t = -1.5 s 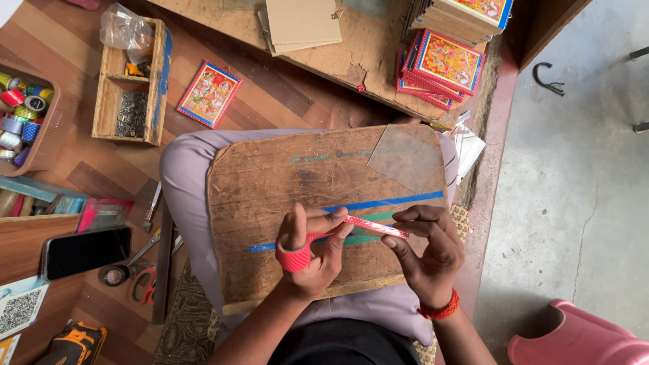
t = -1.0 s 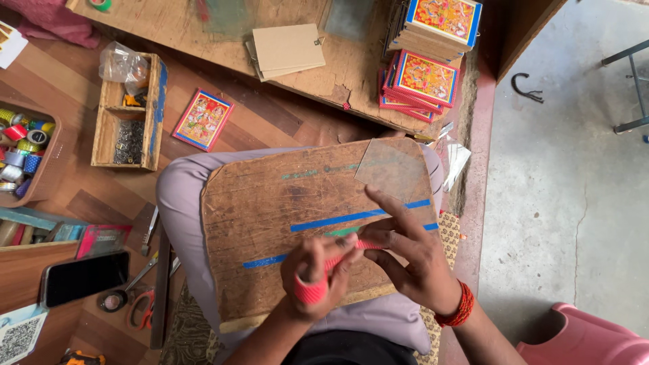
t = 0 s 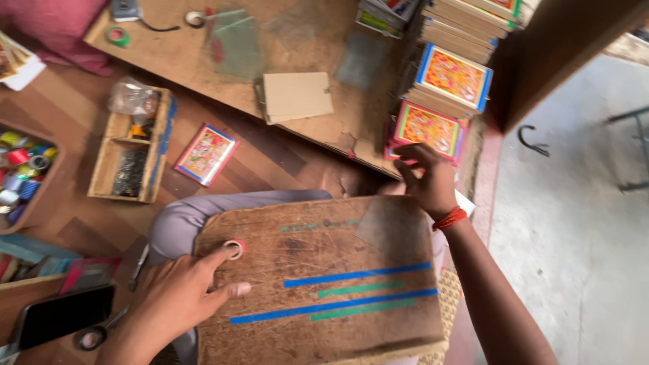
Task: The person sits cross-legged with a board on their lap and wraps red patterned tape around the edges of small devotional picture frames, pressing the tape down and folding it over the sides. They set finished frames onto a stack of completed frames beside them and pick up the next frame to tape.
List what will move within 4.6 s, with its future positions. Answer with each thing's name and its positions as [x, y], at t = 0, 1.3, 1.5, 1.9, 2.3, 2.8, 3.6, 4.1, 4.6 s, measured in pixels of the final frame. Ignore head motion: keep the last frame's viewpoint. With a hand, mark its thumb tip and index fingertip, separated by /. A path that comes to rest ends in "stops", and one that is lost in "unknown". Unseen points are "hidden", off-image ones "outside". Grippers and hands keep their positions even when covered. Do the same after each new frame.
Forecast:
green-bordered devotional picture frame: hidden [308, 255] [311, 267] [291, 274] [302, 282] [300, 283] [291, 292] stops
clear glass sheet: hidden hidden hidden hidden [237, 50] [225, 69] [227, 123] [290, 258] [288, 272]
left hand: [243, 287]/[233, 245] [303, 297]/[282, 269] [294, 309]/[274, 303] [278, 220]/[261, 196] [236, 84]/[226, 24] [230, 101]/[237, 89] [230, 128]/[228, 122] [247, 223]/[290, 191] [255, 239]/[293, 200]
right hand: [394, 161]/[393, 149] [362, 230]/[357, 247] [359, 249]/[355, 265] [350, 274]/[345, 245] [340, 288]/[325, 269] [333, 309]/[324, 273] [339, 246]/[353, 195] [273, 360]/[289, 278] outside/[277, 263]

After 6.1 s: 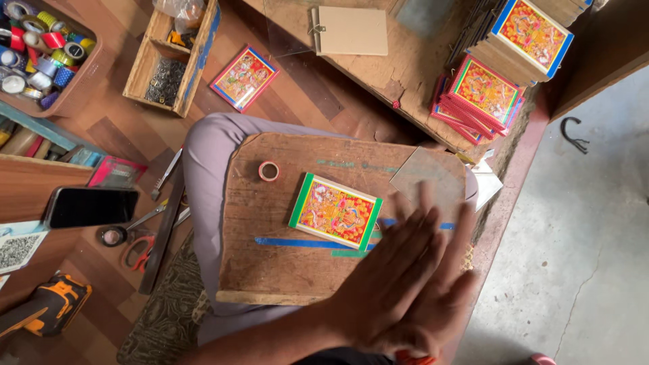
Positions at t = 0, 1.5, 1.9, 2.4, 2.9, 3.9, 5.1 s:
roll of red patterned tape: [269, 171] [269, 171] [269, 171] [269, 171] [309, 231] [354, 287] [338, 293]
clear glass sheet: [421, 253] [327, 206] [326, 207] [326, 203] hidden hidden hidden
left hand: [427, 341]/[424, 232] [275, 214]/[273, 213] [272, 212]/[269, 211] [275, 206]/[272, 199] [306, 247]/[300, 219] [347, 309]/[344, 281] [325, 318]/[317, 305]
right hand: [474, 280]/[460, 213] [343, 254]/[350, 240] [341, 255]/[346, 240] [338, 251]/[346, 235] [331, 270]/[339, 261] [351, 297]/[360, 313] [350, 290]/[365, 299]

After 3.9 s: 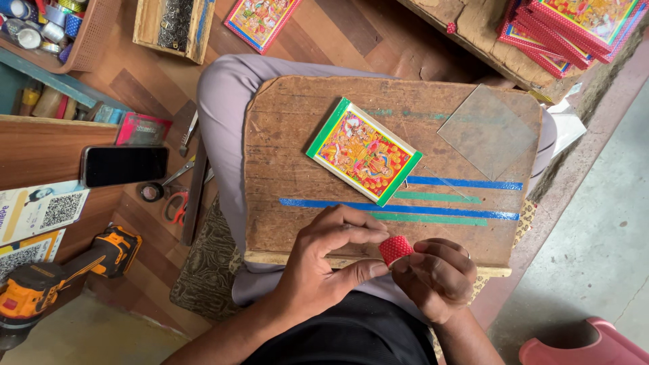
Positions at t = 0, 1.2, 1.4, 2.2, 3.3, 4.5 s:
roll of red patterned tape: [396, 250] [377, 258] [389, 245] [391, 246] [395, 231] hidden
left hand: [386, 268]/[384, 239] [361, 277]/[353, 263] [363, 275]/[357, 227] [325, 195]/[317, 198] [307, 161]/[299, 160] [312, 160]/[299, 140]
right hand: [391, 253]/[400, 271] [390, 246]/[407, 258] [394, 244]/[413, 254] [381, 250]/[387, 240] [395, 246]/[381, 215] [391, 205]/[381, 188]

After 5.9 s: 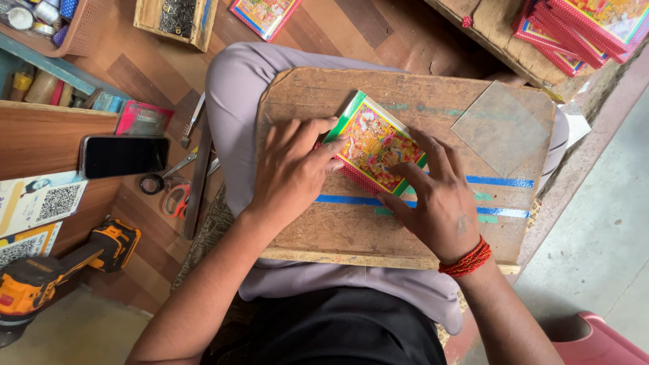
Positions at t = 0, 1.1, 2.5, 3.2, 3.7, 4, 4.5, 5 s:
green-bordered devotional picture frame: [376, 145] [387, 168] [378, 190] [380, 176] [378, 180] [392, 192] [396, 198] [395, 224]
roll of red patterned tape: hidden [393, 231] [378, 265] [389, 247] [403, 243] [411, 250] [405, 247] [378, 200]
left hand: [339, 166]/[343, 142] [382, 163]/[353, 95] [354, 149]/[389, 160] [354, 147]/[386, 148] [358, 151]/[377, 149] [369, 166]/[385, 154] [377, 181]/[384, 170] [378, 228]/[361, 204]
right hand: [385, 196]/[395, 170] [398, 228]/[414, 182] [383, 239]/[402, 199] [403, 233]/[417, 221] [407, 188]/[420, 182] [425, 153]/[439, 172] [432, 217]/[452, 187] [462, 236]/[458, 226]

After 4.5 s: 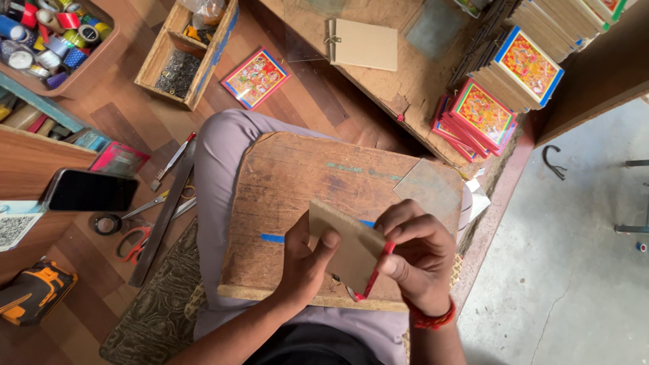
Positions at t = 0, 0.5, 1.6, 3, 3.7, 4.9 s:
green-bordered devotional picture frame: [349, 248] [348, 268] [345, 252] [350, 268] [369, 262] [390, 278]
roll of red patterned tape: [355, 294] [334, 251] [347, 298] [351, 339] [359, 330] [371, 252]
left hand: [333, 236]/[338, 228] [334, 274]/[319, 255] [330, 239]/[333, 226] [330, 227]/[358, 240] [348, 210]/[378, 233] [384, 314]/[372, 243]
right hand: [377, 263]/[391, 240] [399, 280]/[396, 272] [385, 248]/[396, 241] [360, 270]/[397, 201] [381, 300]/[361, 278] [380, 272]/[391, 256]

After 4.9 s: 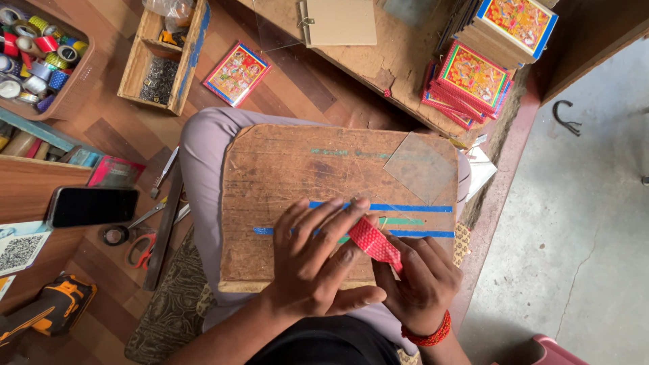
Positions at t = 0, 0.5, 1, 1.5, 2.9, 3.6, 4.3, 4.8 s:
green-bordered devotional picture frame: [390, 259] [382, 247] [389, 249] [388, 248] [342, 240] [349, 191] [352, 199] [353, 213]
roll of red patterned tape: [365, 235] [315, 162] [318, 172] [320, 176] [304, 185] [277, 161] [276, 166] [284, 166]
left hand: [382, 295]/[365, 226] [328, 177]/[332, 137] [367, 199]/[338, 138] [370, 204]/[340, 141] [344, 199]/[314, 146] [332, 174]/[278, 122] [331, 184]/[278, 125] [338, 195]/[296, 126]
right hand: [381, 254]/[388, 236] [378, 245]/[391, 228] [391, 244]/[404, 229] [393, 249]/[407, 234] [353, 227]/[354, 183] [356, 203]/[342, 186] [404, 208]/[403, 193] [403, 205]/[393, 195]

